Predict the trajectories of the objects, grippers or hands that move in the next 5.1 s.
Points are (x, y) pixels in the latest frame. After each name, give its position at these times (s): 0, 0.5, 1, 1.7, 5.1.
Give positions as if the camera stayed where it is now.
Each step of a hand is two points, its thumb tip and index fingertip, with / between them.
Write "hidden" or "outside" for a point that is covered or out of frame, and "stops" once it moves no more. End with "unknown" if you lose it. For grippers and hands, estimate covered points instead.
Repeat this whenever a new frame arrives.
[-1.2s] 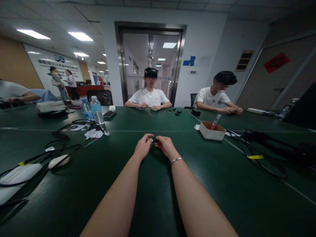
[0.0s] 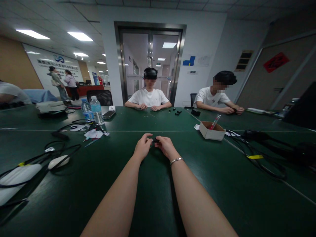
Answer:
right hand: (154, 137)/(155, 139) (154, 137)/(155, 139) (154, 137)/(155, 139) (154, 137)/(156, 138) (151, 147)/(151, 143)

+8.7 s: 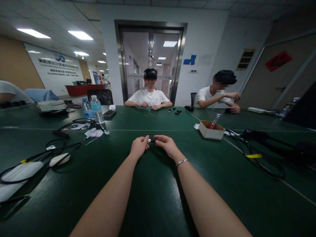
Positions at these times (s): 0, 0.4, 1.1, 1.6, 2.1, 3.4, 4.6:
left hand: (149, 136)/(149, 143) (148, 135)/(148, 144) (150, 137)/(149, 143) (151, 139)/(150, 137) stops

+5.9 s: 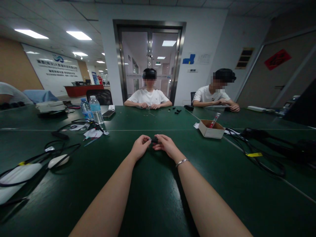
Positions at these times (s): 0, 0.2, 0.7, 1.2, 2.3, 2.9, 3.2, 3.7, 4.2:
right hand: (156, 136)/(154, 136) (154, 142)/(155, 134) (154, 140)/(152, 139) (154, 143)/(153, 139) stops

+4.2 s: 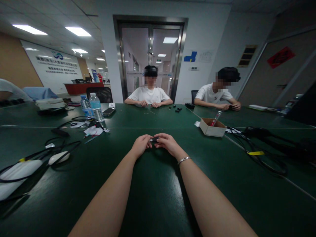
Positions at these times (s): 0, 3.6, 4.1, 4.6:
small black plastic part with metal tip: (154, 140) hidden (119, 168) (159, 140)

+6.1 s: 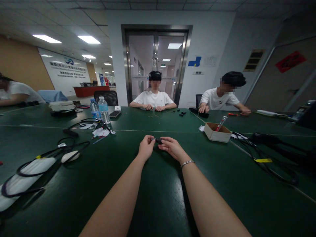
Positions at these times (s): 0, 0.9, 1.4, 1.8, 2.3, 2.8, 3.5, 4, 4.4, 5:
left hand: (155, 140)/(154, 138) (154, 140)/(155, 138) (155, 141)/(155, 139) (155, 140)/(155, 140) (155, 140)/(155, 141) (155, 139)/(154, 142) (155, 139)/(154, 143) (155, 138)/(153, 144) stops

